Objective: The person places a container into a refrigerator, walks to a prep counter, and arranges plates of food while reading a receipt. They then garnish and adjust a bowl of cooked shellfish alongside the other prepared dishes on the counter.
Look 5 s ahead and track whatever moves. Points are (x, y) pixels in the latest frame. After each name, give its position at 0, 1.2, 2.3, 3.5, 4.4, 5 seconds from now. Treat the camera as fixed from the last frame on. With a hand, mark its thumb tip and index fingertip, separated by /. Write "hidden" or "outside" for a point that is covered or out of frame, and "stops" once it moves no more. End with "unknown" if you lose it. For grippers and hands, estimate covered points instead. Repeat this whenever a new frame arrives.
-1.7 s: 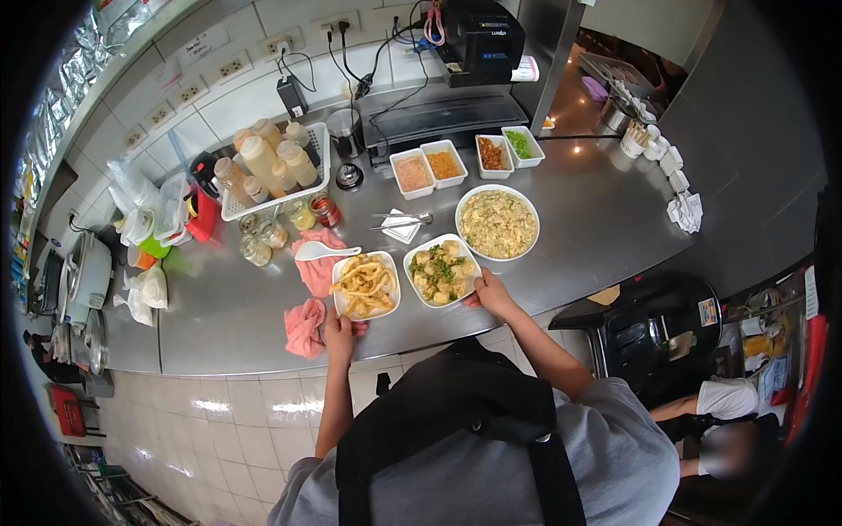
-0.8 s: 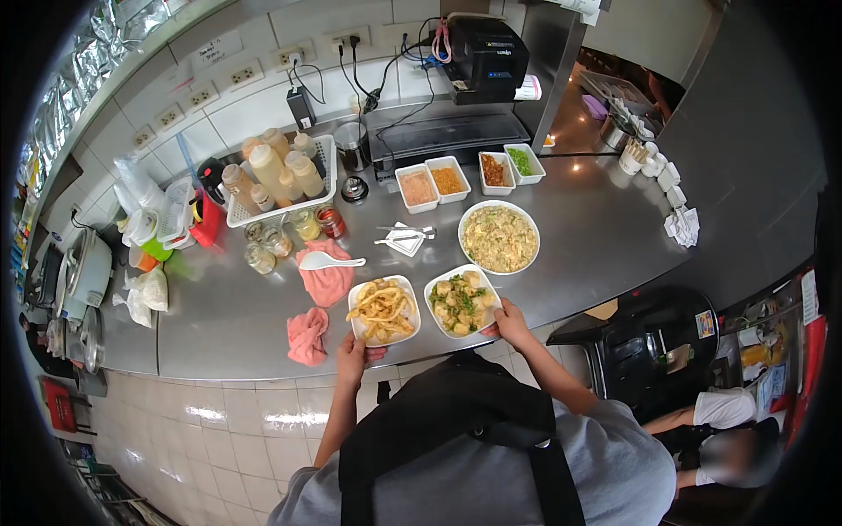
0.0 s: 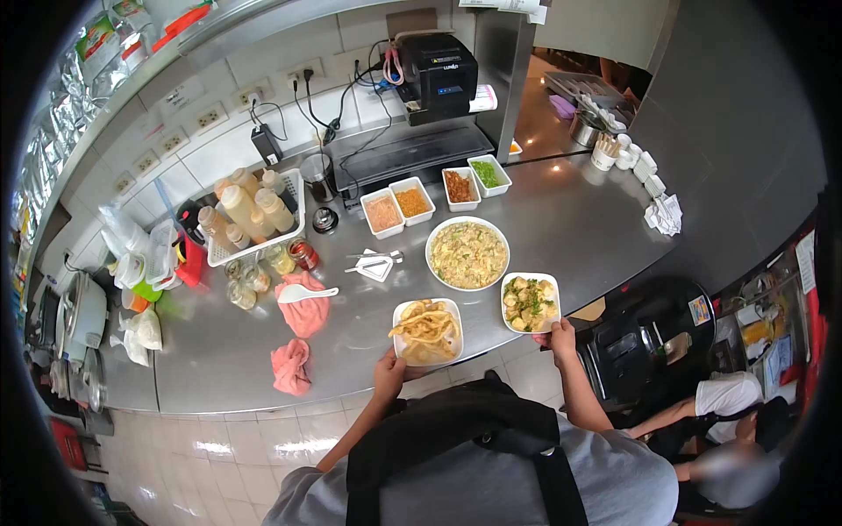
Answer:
square white plate of fried strips: (426, 331) (561, 267) (551, 256) (545, 254) (573, 260) (577, 254)
square white plate of tofu with green garnish: (530, 304) (519, 210) stops
crumpled pink cloth: (291, 366) (291, 366) (307, 345) (479, 317) (553, 304) (520, 304)
left hand: (403, 360)/(408, 343) (533, 292)/(528, 284) (321, 351)/(307, 346) (463, 310)/(470, 305) (549, 269)/(562, 262) (523, 299)/(532, 279)
right hand: (555, 322)/(547, 318) (588, 232)/(583, 226) (534, 300)/(524, 305) (570, 260)/(561, 262) (598, 264)/(584, 265) (597, 260)/(584, 261)

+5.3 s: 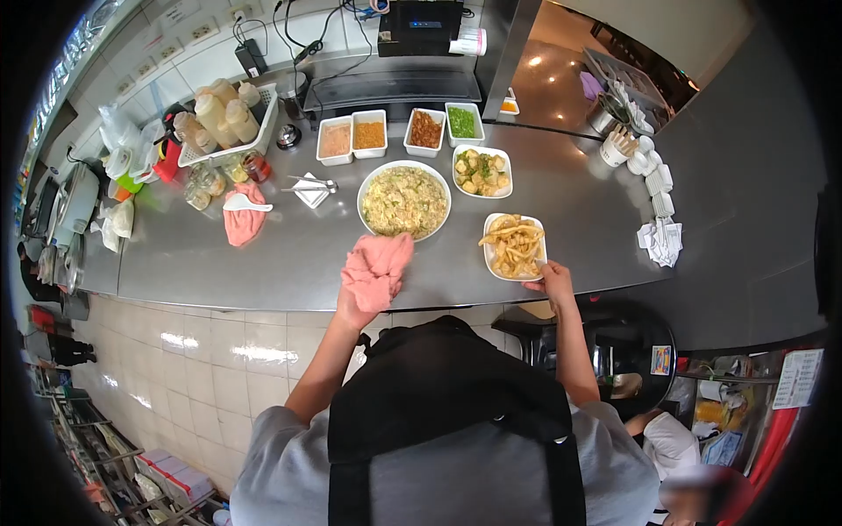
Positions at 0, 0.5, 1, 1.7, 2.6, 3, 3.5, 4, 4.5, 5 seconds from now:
square white plate of tofu with green garnish: (482, 172) (482, 172) (493, 175) (428, 219) (495, 179) stops
crumpled pink cloth: (376, 270) (346, 290) (322, 301) hidden (280, 284) (326, 266) stops
white paper receipt: hidden hidden hidden hidden hidden hidden hidden outside outside (398, 280)
left hand: (353, 254)/(384, 245) (322, 281)/(346, 264) (295, 297)/(322, 273) (408, 206)/(436, 196) (265, 269)/(281, 260) (316, 278)/(290, 267) (369, 342)/(367, 342) (336, 391)/(332, 396) (333, 365)/(333, 365) (395, 289)/(364, 258)
right hand: (542, 265)/(531, 262) (540, 192)/(540, 197) (524, 183)/(521, 189) (478, 231)/(463, 223) (523, 190)/(517, 189) (565, 220)/(560, 218) (533, 279)/(523, 271) (539, 87)/(523, 69) outside (422, 283)/(426, 282)

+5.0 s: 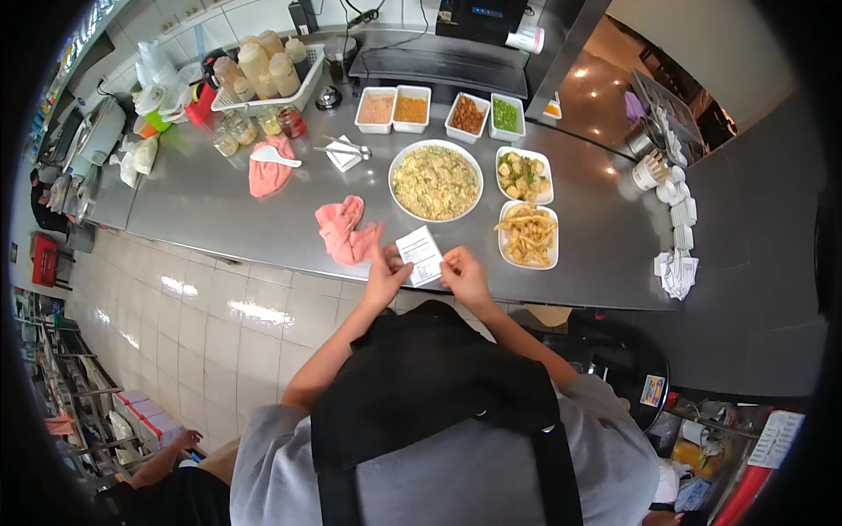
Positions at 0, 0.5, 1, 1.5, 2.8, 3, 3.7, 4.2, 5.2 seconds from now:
white paper receipt: (420, 255) (444, 256) (444, 253) (445, 254) (445, 253) (445, 254) (445, 255) outside outside
left hand: (412, 265)/(387, 228) (438, 279)/(441, 258) (438, 280)/(442, 256) (438, 281)/(442, 257) (437, 281)/(438, 259) (436, 281)/(438, 258) (430, 276)/(435, 255) (379, 263)/(376, 240) (364, 355)/(361, 350)
right hand: (441, 264)/(445, 264) (472, 285)/(467, 273) (461, 282)/(451, 271) (478, 279)/(470, 266) (474, 287)/(466, 271) (470, 288)/(461, 271) (479, 272)/(479, 261) (598, 8)/(590, 0) (440, 323)/(432, 322)

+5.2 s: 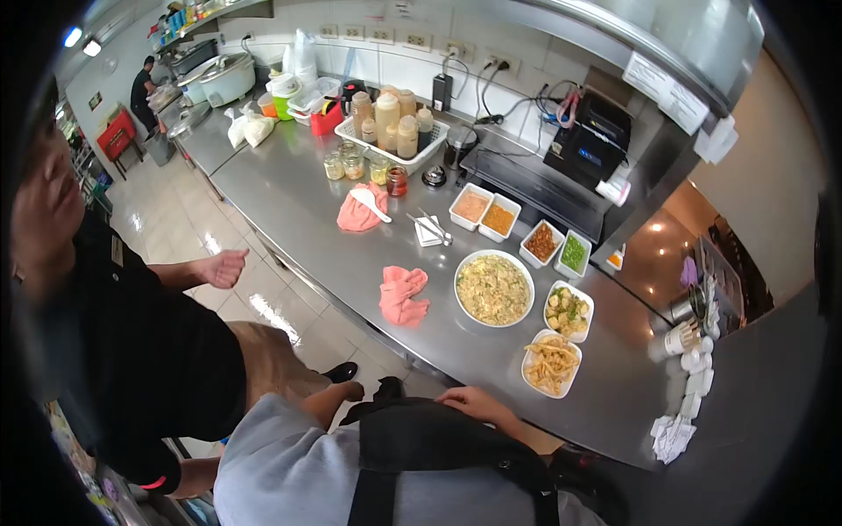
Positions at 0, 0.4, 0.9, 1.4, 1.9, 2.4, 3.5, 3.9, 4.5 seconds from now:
right hand: (445, 404)/(438, 400) (450, 409)/(447, 403) (538, 434)/(549, 439) (557, 398)/(546, 398) (553, 388)/(550, 384) (520, 406)/(551, 397) (507, 419)/(523, 416) (430, 417)/(438, 397) (347, 393)/(333, 373)

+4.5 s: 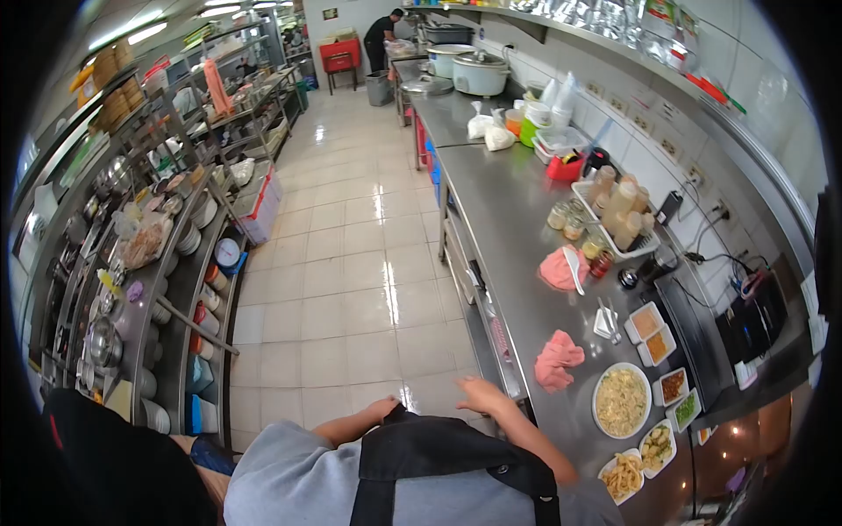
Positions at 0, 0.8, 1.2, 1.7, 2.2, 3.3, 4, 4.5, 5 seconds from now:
left hand: (401, 418)/(402, 406) (359, 393)/(365, 392) (347, 358)/(353, 356) (353, 342)/(357, 335) (381, 430)/(376, 433) (314, 453)/(314, 450) (220, 378)/(221, 378) (214, 407)/(218, 410) (199, 283)/(201, 282)
right hand: (458, 407)/(459, 383) (354, 393)/(353, 392) (353, 373)/(351, 373) (358, 365)/(357, 369) (408, 327)/(407, 328) (363, 327)/(363, 325) (238, 318)/(241, 320) (245, 298)/(249, 301) (287, 299)/(288, 304)

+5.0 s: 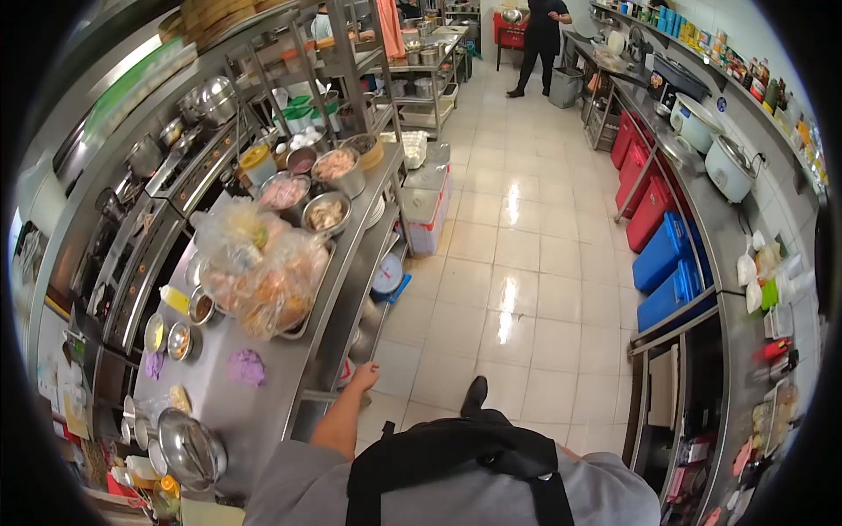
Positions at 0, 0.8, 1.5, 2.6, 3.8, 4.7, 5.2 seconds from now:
white bowl of cooked shellfish: hidden hidden hidden (438, 16) (438, 16) (477, 18) (468, 56)
left hand: (378, 376)/(377, 368) (410, 332)/(410, 332) (487, 178)/(486, 179) (502, 103)/(502, 104) (477, 76)/(474, 79) (476, 44)/(472, 45) (500, 40)/(490, 47)
right hand: (538, 444)/(537, 450) (531, 254)/(530, 256) (583, 235)/(583, 238) (569, 156)/(571, 158) (470, 27)/(466, 33) (484, 19)/(478, 21) (482, 37)/(476, 42)

